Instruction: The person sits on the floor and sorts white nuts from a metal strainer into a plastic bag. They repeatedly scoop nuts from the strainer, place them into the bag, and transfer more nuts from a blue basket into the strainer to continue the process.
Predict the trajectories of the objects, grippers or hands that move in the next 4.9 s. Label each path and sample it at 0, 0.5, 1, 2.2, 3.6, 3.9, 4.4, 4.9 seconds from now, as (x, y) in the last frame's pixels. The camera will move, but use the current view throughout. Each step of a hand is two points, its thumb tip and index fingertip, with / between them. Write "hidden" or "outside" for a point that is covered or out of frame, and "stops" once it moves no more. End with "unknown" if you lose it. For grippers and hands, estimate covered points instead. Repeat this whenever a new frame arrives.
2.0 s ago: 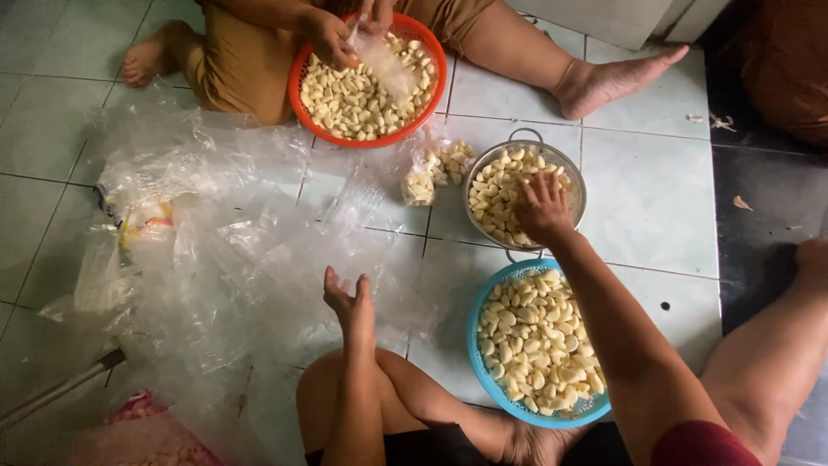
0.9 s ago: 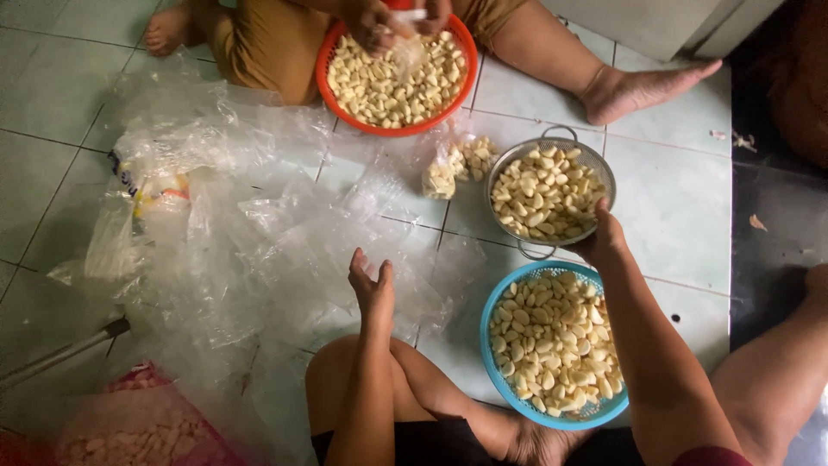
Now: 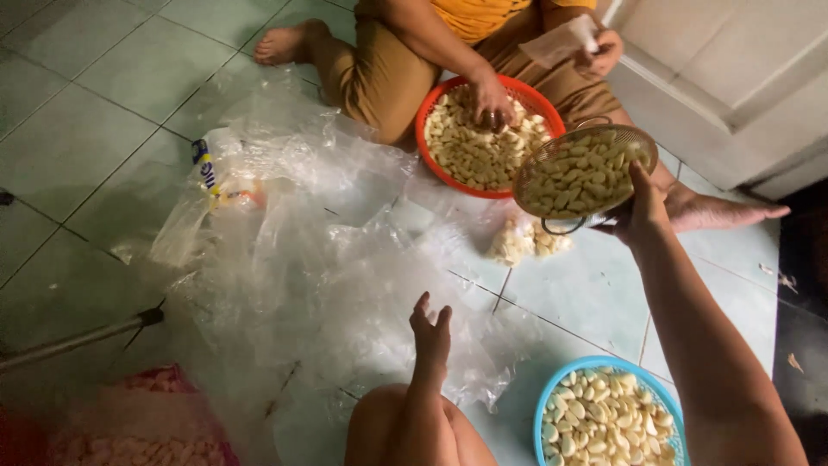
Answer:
metal strainer with two handles: (585, 172) (537, 100) (537, 65) (658, 254) stops
blue plastic basket of white nuts: (611, 425) (611, 425) (611, 425) (611, 425) (656, 437) (673, 445) (663, 415) (672, 406)
left hand: (448, 308)/(426, 296) (440, 309)/(431, 296) (441, 308)/(432, 296) (443, 305)/(423, 296) (438, 319)/(433, 307) (447, 322)/(439, 309) (451, 321)/(437, 308) (455, 326)/(440, 313)
right hand: (634, 157)/(622, 174) (534, 77)/(587, 80) (510, 104)/(550, 64) (647, 308)/(651, 309) (707, 404)/(719, 400) (621, 411)/(648, 380) (604, 402)/(625, 370) (590, 408)/(609, 377)

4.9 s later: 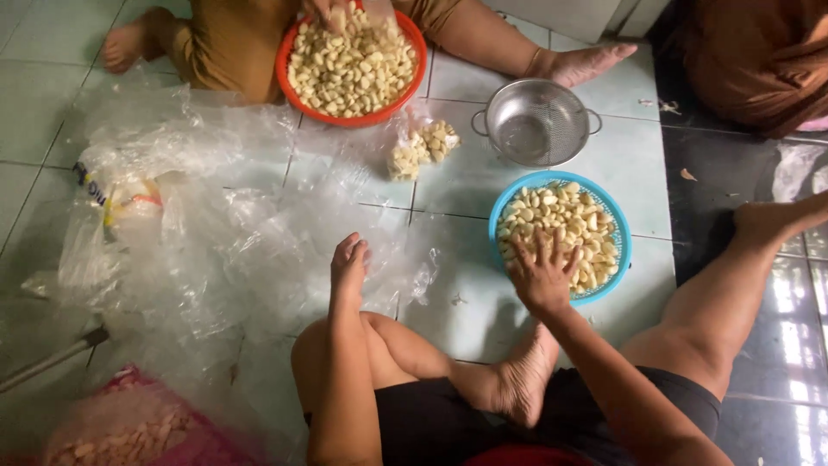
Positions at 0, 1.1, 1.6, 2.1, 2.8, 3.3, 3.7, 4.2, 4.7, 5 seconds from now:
blue plastic basket of white nuts: (560, 238) (570, 211) stops
left hand: (365, 241)/(355, 237) (365, 237)/(354, 233) (366, 241)/(354, 237) (369, 240)/(359, 237) (370, 237)/(361, 233) (372, 236)/(362, 232) (371, 236)/(362, 231) (399, 233)/(388, 217) (395, 228)/(386, 219) (369, 229)/(361, 219)
right hand: (506, 269)/(512, 237) (496, 236)/(508, 209) stops

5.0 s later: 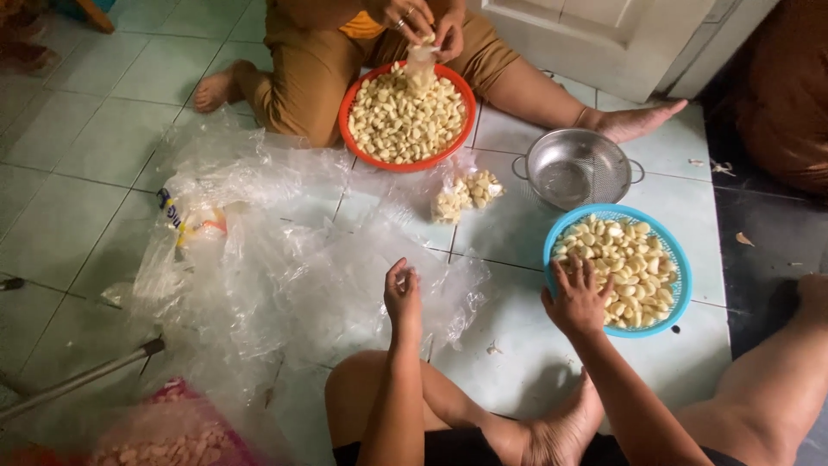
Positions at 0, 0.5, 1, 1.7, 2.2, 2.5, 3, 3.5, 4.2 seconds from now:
metal strainer with two handles: (578, 170) (578, 170) (578, 170) (578, 170) (578, 170) (575, 168) (511, 270) (515, 344) (511, 353)
blue plastic basket of white nuts: (617, 269) (617, 269) (617, 269) (635, 266) (675, 260) stops
small clear plastic bag of nuts: (449, 206) (449, 206) (459, 239) (439, 266) (436, 261) (421, 253) (412, 250) (461, 300) (505, 350)
left hand: (412, 272)/(404, 261) (451, 279)/(439, 265) (456, 287)/(416, 264) (452, 283)/(428, 264) (449, 277)/(424, 261) (436, 266)/(409, 256) (427, 258)/(402, 253) (476, 321)/(452, 291) (516, 373)/(492, 331)
right hand: (542, 292)/(552, 261) (450, 231)/(442, 199) (459, 254)/(456, 232) (578, 284)/(556, 258) (578, 266)/(574, 241) (541, 223)/(547, 191) (505, 328)/(492, 320) (516, 371)/(505, 346) (536, 338)/(537, 329)

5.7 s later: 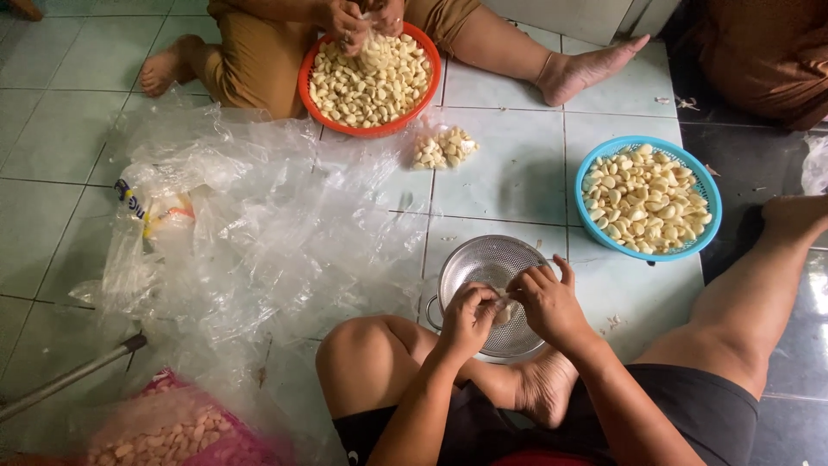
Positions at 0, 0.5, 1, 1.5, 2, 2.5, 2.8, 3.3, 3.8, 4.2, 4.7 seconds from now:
small clear plastic bag of nuts: (501, 307) (494, 304) (539, 305) (558, 256) (544, 250) (539, 250) (549, 247) (544, 255) (540, 258) (532, 261) (531, 264)
left hand: (502, 299)/(496, 303) (489, 288)/(493, 294) (575, 363)/(573, 367) (508, 314)/(504, 311) (476, 282)/(476, 279) (466, 279)/(466, 274) (463, 280)/(463, 274) stops
right hand: (510, 295)/(516, 290) (513, 301)/(514, 295) (563, 276)/(527, 298) (564, 249)/(581, 209) (529, 257)/(566, 211) (520, 259)/(560, 210) (537, 252)/(584, 202) (537, 252)/(580, 205) (538, 249)/(568, 210) (538, 249)/(557, 221) (532, 253)/(553, 223)

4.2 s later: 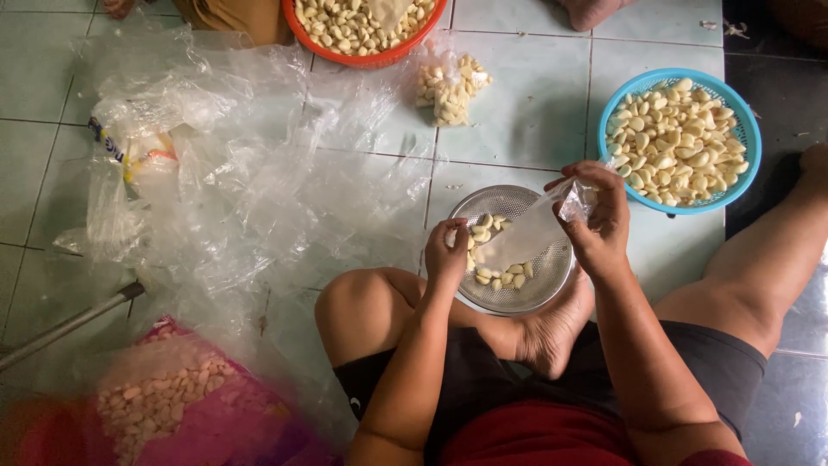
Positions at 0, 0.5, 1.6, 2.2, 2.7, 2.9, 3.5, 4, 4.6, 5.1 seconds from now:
small clear plastic bag of nuts: (550, 217) (549, 221) (389, 224) hidden hidden hidden hidden hidden hidden hidden
left hand: (464, 230)/(466, 223) (465, 229)/(466, 223) (371, 206)/(383, 201) (342, 209)/(374, 211) (393, 201)/(406, 194) (400, 203)/(407, 196) (411, 207)/(408, 197) (415, 207)/(411, 197) (418, 207)/(414, 197) (424, 205)/(421, 196)
right hand: (557, 204)/(582, 172) (551, 209)/(577, 175) (522, 230)/(514, 225) (513, 251)/(518, 235) (513, 271)/(522, 247) (517, 257)/(523, 235) (523, 247)/(530, 226) (509, 265)/(517, 251) (509, 275)/(517, 260) (509, 272)/(513, 257)

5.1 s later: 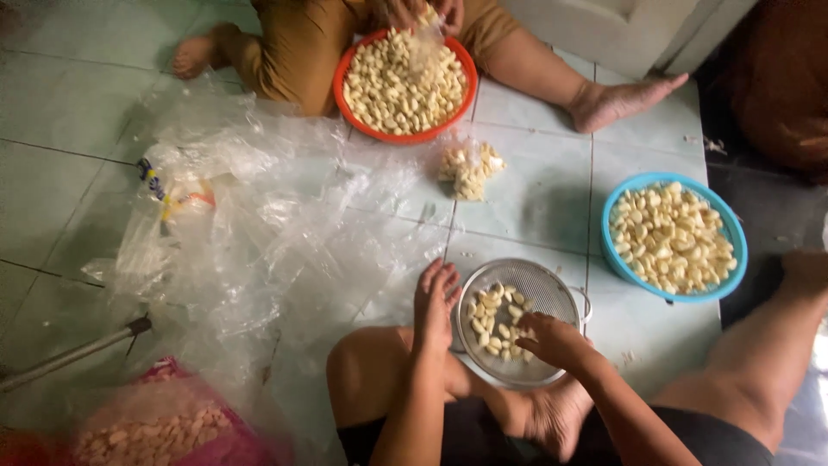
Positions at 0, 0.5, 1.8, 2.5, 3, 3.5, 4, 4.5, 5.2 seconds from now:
small clear plastic bag of nuts: (468, 181) (468, 181) (469, 201) (518, 316) (519, 317) (524, 319) (526, 320) (520, 317) (558, 307)
left hand: (444, 269)/(439, 260) (438, 265)/(438, 256) (447, 257)/(446, 250) (522, 309)/(507, 285) (516, 320)/(512, 304) (519, 320)/(518, 313) (519, 309)/(523, 306) (498, 294)/(500, 290) (517, 334)/(526, 338)
right hand: (517, 342)/(521, 328) (478, 239)/(480, 225) (473, 200)/(469, 193) (524, 303)/(524, 283) (526, 310)/(522, 309) (530, 313)/(529, 299) (536, 311)/(536, 302) (539, 317)/(538, 316) (588, 290)/(541, 277)

